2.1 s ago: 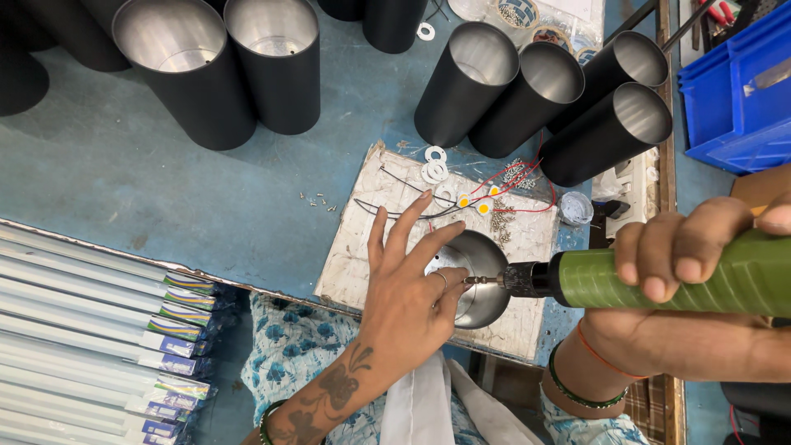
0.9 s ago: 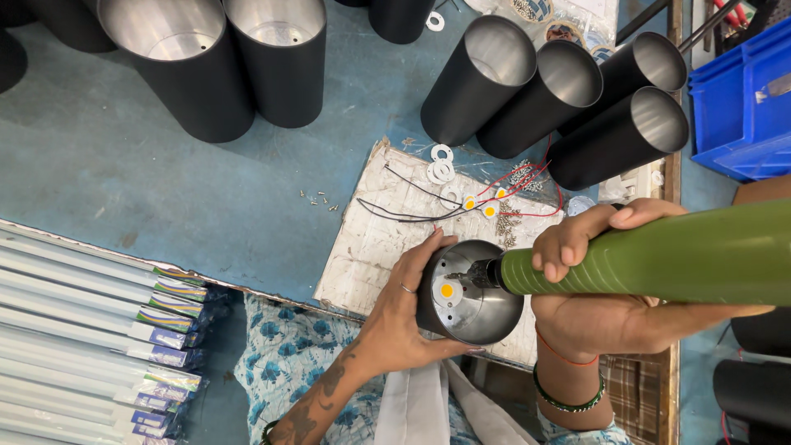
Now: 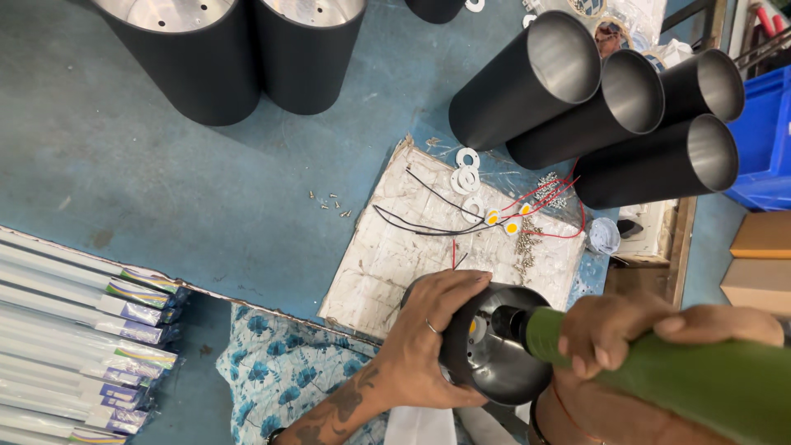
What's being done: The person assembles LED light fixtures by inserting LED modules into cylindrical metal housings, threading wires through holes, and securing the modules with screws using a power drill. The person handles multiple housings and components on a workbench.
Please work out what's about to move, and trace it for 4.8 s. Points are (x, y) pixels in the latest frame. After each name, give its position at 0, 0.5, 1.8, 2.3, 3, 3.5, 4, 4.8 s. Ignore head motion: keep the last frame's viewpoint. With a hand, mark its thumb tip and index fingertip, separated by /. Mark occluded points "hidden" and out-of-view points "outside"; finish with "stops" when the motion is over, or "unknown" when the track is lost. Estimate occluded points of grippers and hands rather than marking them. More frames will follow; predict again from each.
green electric screwdriver: (643, 361) (672, 347) (647, 424) (600, 410) (720, 370) outside stops
black cylindrical housing with LED: (492, 342) (486, 314) (480, 329) (488, 338) (467, 303) (453, 305) (410, 289) (745, 395)
left hand: (488, 391)/(481, 277) (479, 373)/(472, 260) (454, 371)/(454, 270) (458, 374)/(459, 275) (453, 357)/(444, 253) (440, 356)/(431, 252) (415, 321)/(417, 238) (432, 308)/(453, 264)
right hand: (705, 360)/(618, 341) (771, 424)/(649, 311) (658, 394)/(613, 423) (671, 427)/(638, 434) outside (692, 440)/(761, 409) (403, 351)/(452, 270) (745, 371)/outside

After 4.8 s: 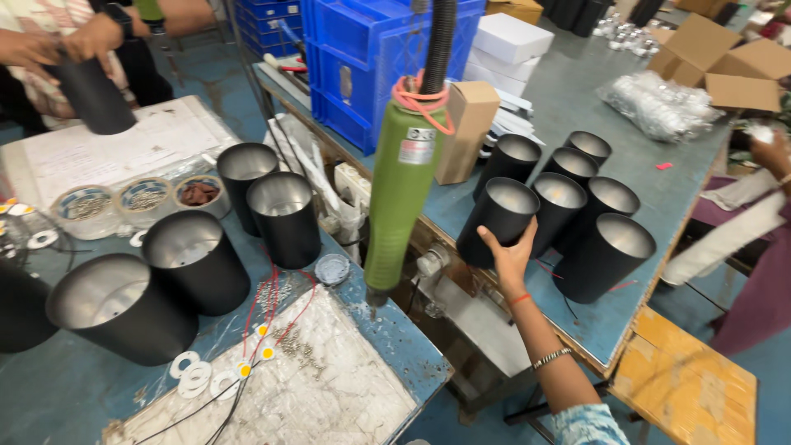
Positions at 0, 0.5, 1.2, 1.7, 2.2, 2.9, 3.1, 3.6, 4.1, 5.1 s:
black cylindrical housing with LED: (497, 222) (496, 200) hidden hidden hidden hidden hidden hidden hidden hidden
left hand: (329, 442)/(293, 402) outside/(300, 440) outside outside outside outside outside outside outside outside/(263, 436)
right hand: (474, 218)/(531, 190) (467, 177)/(527, 161) (335, 362)/(332, 342) (336, 406)/(330, 401) (350, 412)/(340, 402) (361, 427)/(362, 415) (361, 430)/(359, 419) (358, 436)/(352, 425) (347, 422)/(338, 420) (356, 419)/(346, 400)

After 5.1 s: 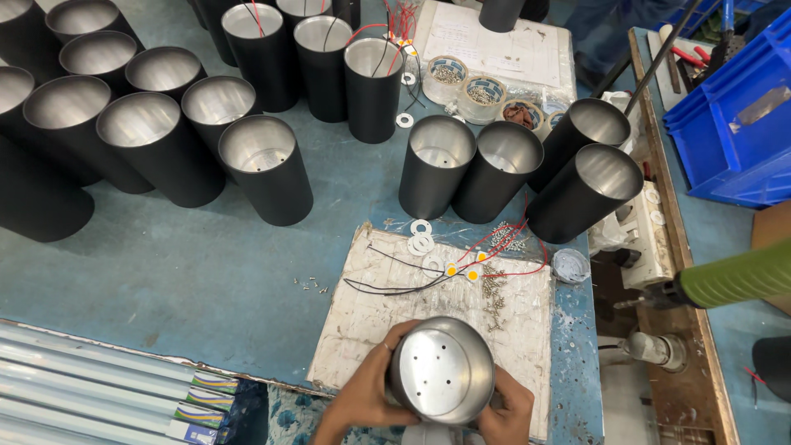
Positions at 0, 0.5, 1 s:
empty black cylindrical housing: (441, 370) (435, 372) (421, 373)
left hand: (418, 421)/(423, 327) (415, 292)/(417, 279) (441, 266)/(442, 261)

